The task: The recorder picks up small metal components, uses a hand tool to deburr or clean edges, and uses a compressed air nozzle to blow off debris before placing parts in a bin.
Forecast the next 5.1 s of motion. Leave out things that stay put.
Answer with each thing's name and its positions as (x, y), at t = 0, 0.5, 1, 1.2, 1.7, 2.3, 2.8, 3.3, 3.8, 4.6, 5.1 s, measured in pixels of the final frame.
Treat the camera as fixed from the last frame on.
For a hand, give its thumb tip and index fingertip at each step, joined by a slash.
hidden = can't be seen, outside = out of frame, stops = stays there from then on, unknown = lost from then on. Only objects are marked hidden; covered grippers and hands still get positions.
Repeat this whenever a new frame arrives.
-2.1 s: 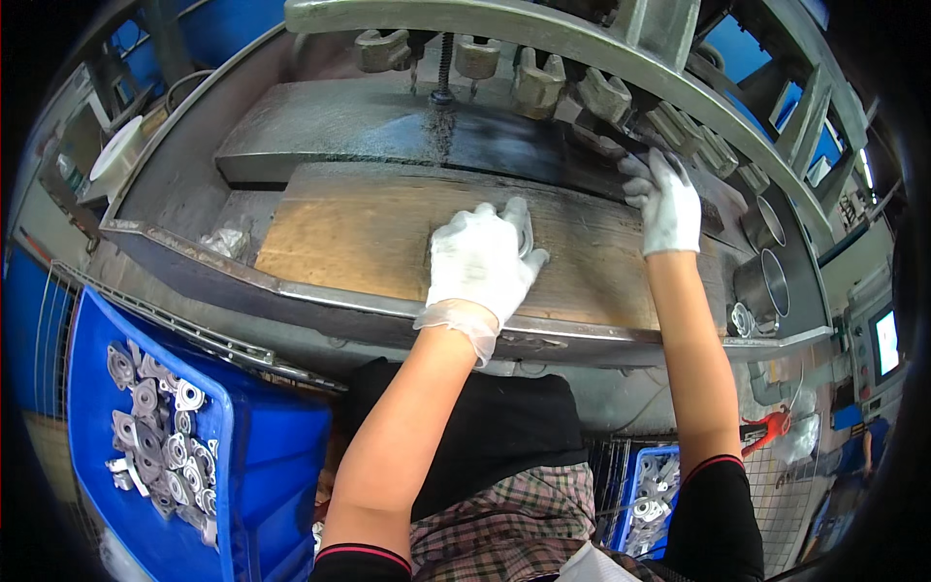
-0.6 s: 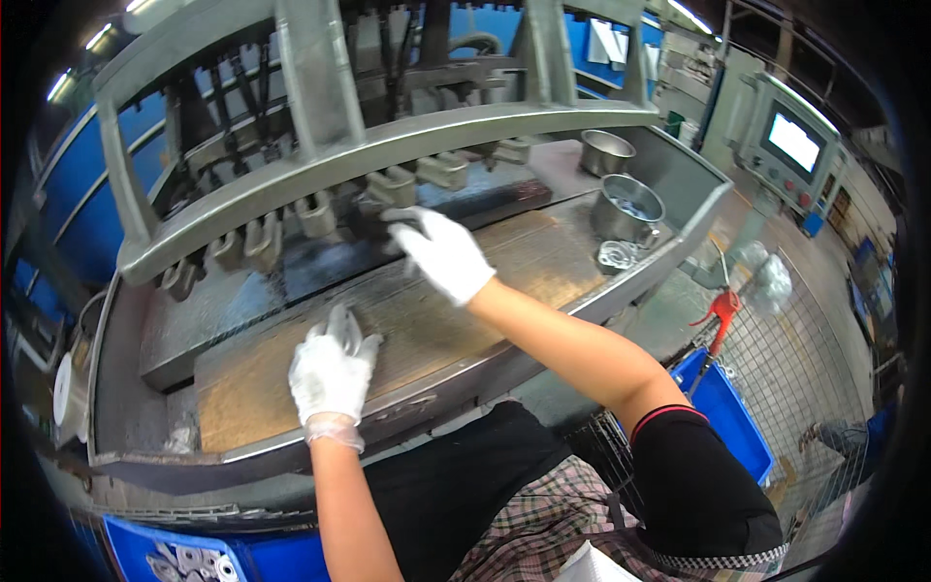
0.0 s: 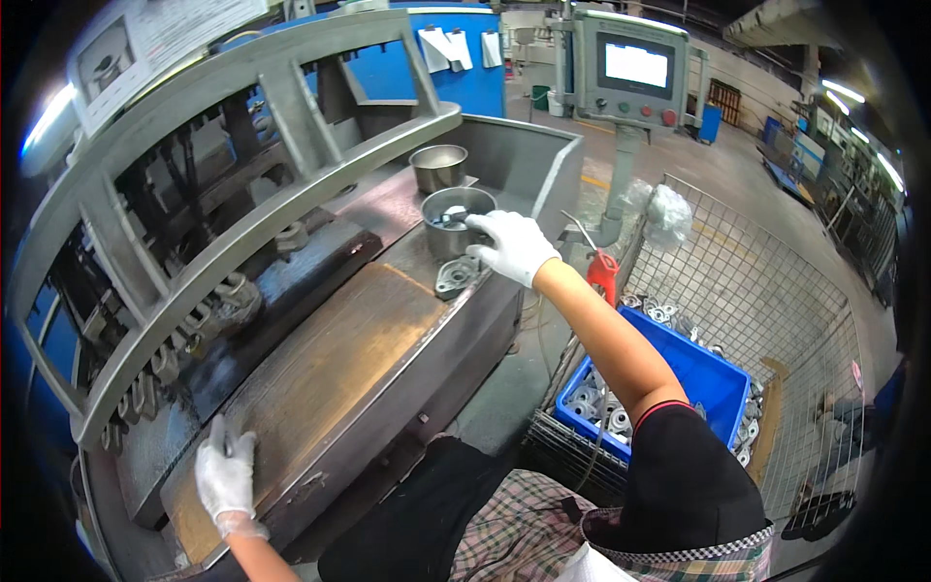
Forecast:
silver cast metal flange: (233, 441) (233, 441) (247, 428) (262, 468) (366, 524) stops
red air blow gun: (602, 272) (602, 272) (602, 272) (598, 276) (459, 391) (378, 537) (374, 538) (382, 531) (384, 530) (370, 514) (368, 506)
left hand: (247, 442)/(217, 422) (250, 438)/(225, 416) (271, 434)/(235, 415) (237, 472)/(241, 445) (336, 523)/(363, 506) (347, 527)/(356, 508) stops
right hand: (473, 249)/(473, 221) (560, 241)/(554, 228) (620, 257)/(617, 252) (613, 277)/(612, 263) (530, 326)/(515, 331) (404, 523)/(410, 505) (400, 527)/(407, 509) (408, 521)/(414, 503) (409, 522)/(414, 504) (390, 511)/(399, 495) (383, 505)/(393, 489)

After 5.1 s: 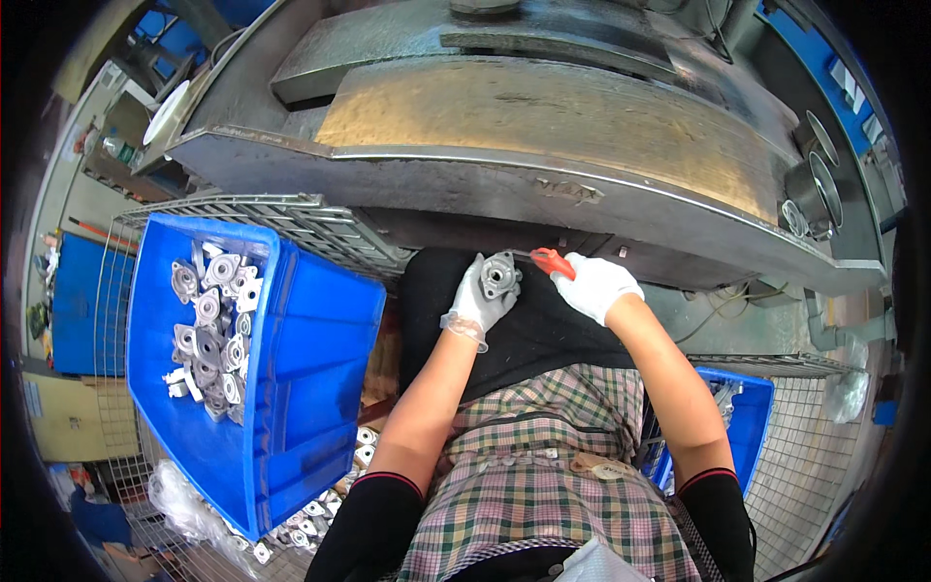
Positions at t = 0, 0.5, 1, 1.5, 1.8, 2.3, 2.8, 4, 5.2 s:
silver cast metal flange: (496, 275) (494, 274) (493, 274) (492, 275) (524, 276) (604, 299) (651, 340) hidden hidden
red air blow gun: (551, 262) (559, 268) (561, 269) (568, 274) (765, 296) (827, 357) stops
left hand: (477, 254)/(504, 254) (474, 253)/(503, 253) (472, 253)/(502, 254) (471, 255)/(503, 256) (498, 246)/(542, 261) (582, 254)/(626, 286) (642, 293)/(660, 334) (554, 166)/(554, 153) (310, 414)/(317, 396)
right hand: (557, 276)/(572, 273) (568, 282)/(581, 279) (568, 283)/(582, 282) (574, 292)/(587, 288) (748, 309)/(753, 285) (835, 366)/(840, 368) (675, 354)/(684, 322) (756, 346)/(765, 332) (493, 3)/outside

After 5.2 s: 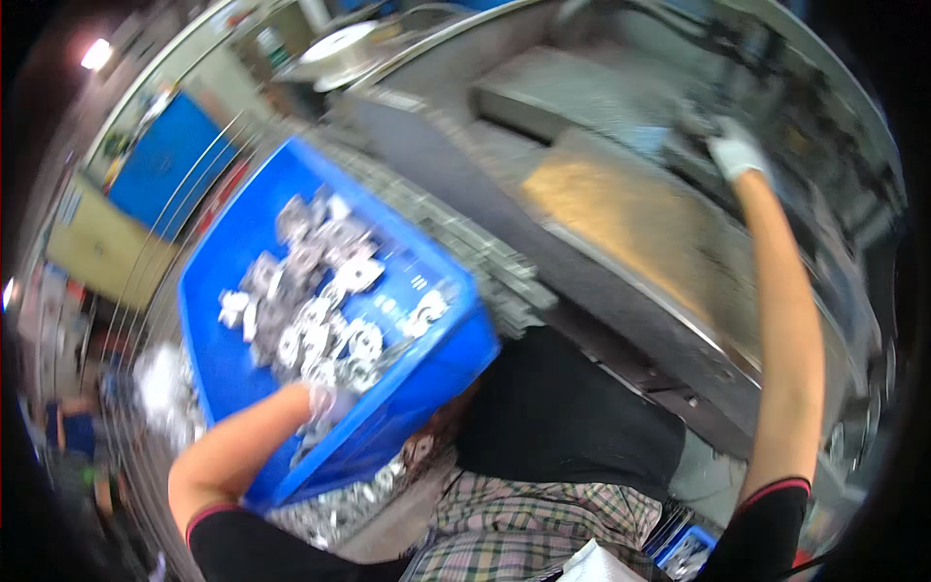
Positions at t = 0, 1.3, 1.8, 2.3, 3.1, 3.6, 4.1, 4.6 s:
silver cast metal flange: (701, 124) (760, 323) (756, 321) (747, 318) (748, 322) (748, 324) (744, 320) (732, 309)
silver cast metal flange: hidden (393, 279) (325, 219) (533, 112) (714, 130) (713, 124) (715, 126) (730, 140)
left hand: (367, 414)/(379, 398) (403, 303)/(390, 262) (300, 212)/(333, 193) (476, 70)/(508, 85) (701, 132)/(694, 106) (701, 121)/(694, 110) (702, 130)/(704, 106) (713, 324)/(725, 281)
right hand: (719, 135)/(717, 119) (774, 355)/(779, 338) (769, 354)/(772, 339) (760, 350)/(759, 340) (766, 352)/(763, 345) (765, 357)/(763, 347) (783, 338)/(781, 329) (772, 335)/(770, 329)

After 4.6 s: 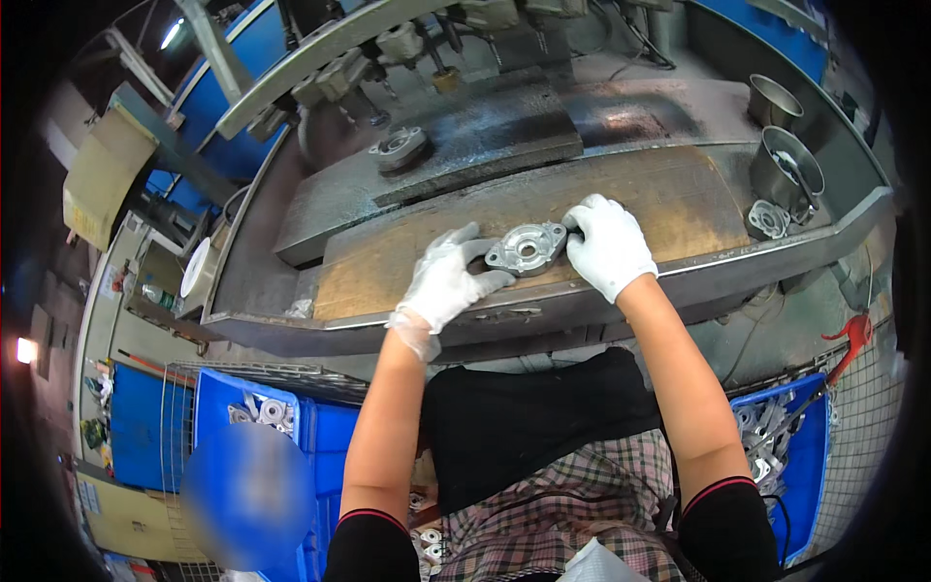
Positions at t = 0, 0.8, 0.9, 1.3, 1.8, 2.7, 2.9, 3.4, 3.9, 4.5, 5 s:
silver cast metal flange: (527, 249) (543, 330) (541, 358) (508, 378) (499, 378) (501, 377) (502, 379) (506, 374) (507, 365) stops
red air blow gun: (854, 335) (854, 335) (854, 335) (849, 331) (829, 325) (564, 373) (569, 382) (564, 382) (560, 386) (543, 390) (563, 385)
left hand: (503, 282)/(491, 240) (501, 314)/(539, 288) (510, 344)/(539, 327) (489, 356)/(503, 360) (480, 353)/(489, 365) (481, 354)/(492, 365) (482, 356)/(493, 367) (481, 356)/(496, 364) (497, 364)/(507, 357) (500, 362)/(507, 346) (496, 367)/(516, 350)
right hand: (573, 232)/(571, 227) (620, 346)/(618, 333) (695, 321)/(694, 313) (837, 351)/(854, 341) (822, 347)/(819, 332) (561, 385)/(569, 391) (564, 392)/(576, 399) (560, 391)/(575, 398) (564, 398)/(579, 394) (550, 403)/(568, 394) (566, 399)/(583, 390)

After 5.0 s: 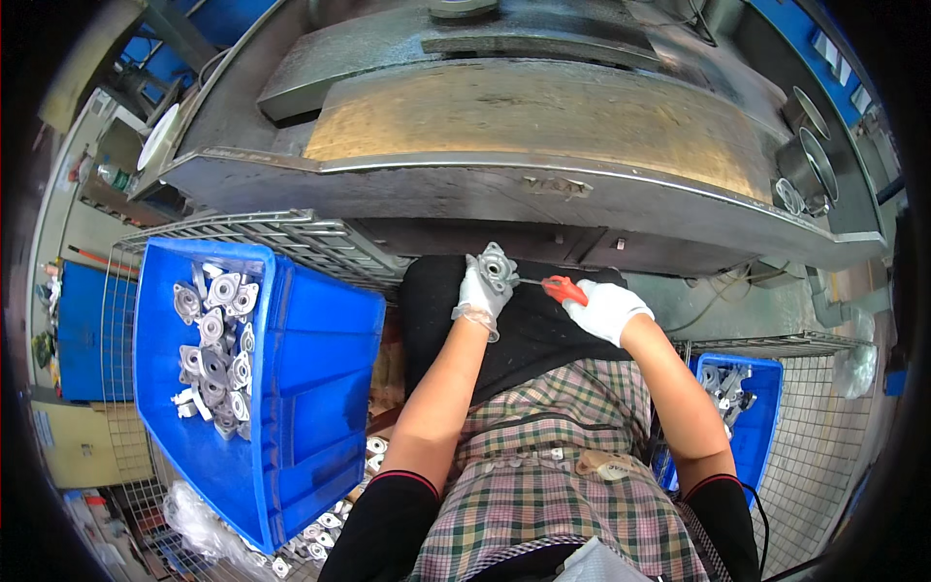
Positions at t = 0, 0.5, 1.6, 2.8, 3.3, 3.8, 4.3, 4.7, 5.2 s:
silver cast metal flange: (495, 268) (495, 269) (518, 266) (577, 224) (540, 109) stops
small dark-handled brush: (819, 180) (819, 180) (819, 180) (819, 180) (819, 180) (819, 180) (839, 192) (847, 188) (845, 215)
red air blow gun: (563, 290) (548, 270) (573, 261) (826, 318) (826, 343) stops
left hand: (479, 263)/(501, 249) (479, 255)/(495, 244) (466, 247)/(482, 250) (569, 240)/(566, 198) (533, 127)/(526, 88) (533, 129)/(523, 90) (533, 129)/(522, 90) (537, 128)/(526, 90) (549, 130)/(533, 96)
right hand: (567, 303)/(581, 300) (552, 284)/(565, 284) (549, 268)/(560, 276) (809, 320)/(818, 311) (836, 287)/(853, 283) (842, 188)/(842, 184) (850, 183)/(851, 190) (859, 192)/(860, 191) (864, 238)/(865, 231)

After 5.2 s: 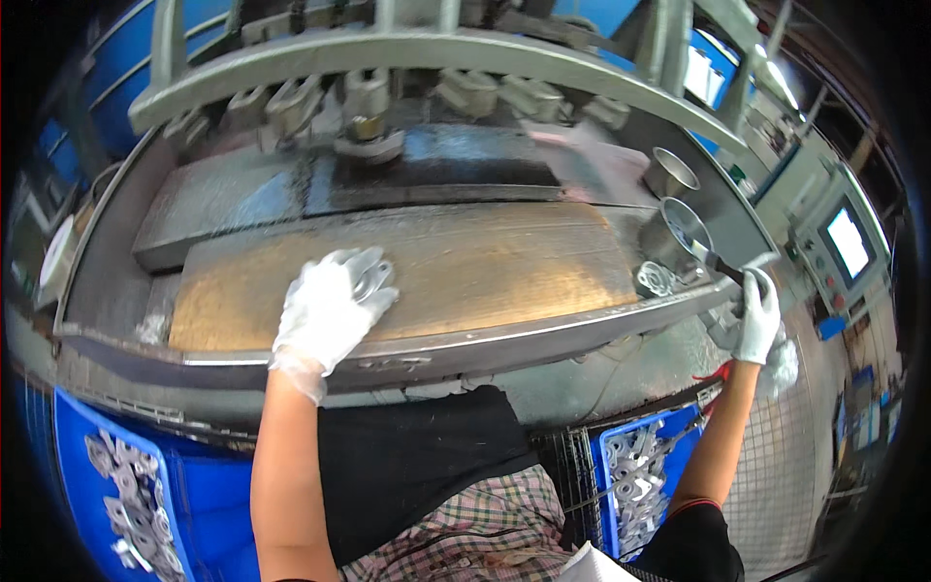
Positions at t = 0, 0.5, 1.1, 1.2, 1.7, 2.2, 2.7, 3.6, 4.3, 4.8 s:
silver cast metal flange: (370, 279) (370, 279) (370, 279) (370, 279) (370, 279) (370, 279) (370, 279) (370, 279) (349, 269) (397, 270)
small dark-handled brush: (722, 266) (559, 116) (522, 84) (515, 82) (487, 101) (461, 137) (403, 143) (397, 155) (682, 246) (682, 240)
left hand: (385, 296)/(367, 258) (388, 295)/(370, 257) (389, 295)/(371, 257) (390, 294)/(373, 256) (391, 295)/(372, 256) (394, 294)/(373, 258) (393, 292)/(375, 264) (391, 293)/(371, 257) (372, 275)/(348, 233) (413, 288)/(400, 245)
right hand: (749, 275)/(749, 267) (605, 126)/(596, 121) (581, 101)/(573, 92) (555, 91)/(554, 84) (519, 109)/(518, 105) (475, 141)/(473, 141) (403, 145)/(407, 141) (407, 156)/(414, 148) (688, 274)/(701, 252) (734, 323)/(735, 305)

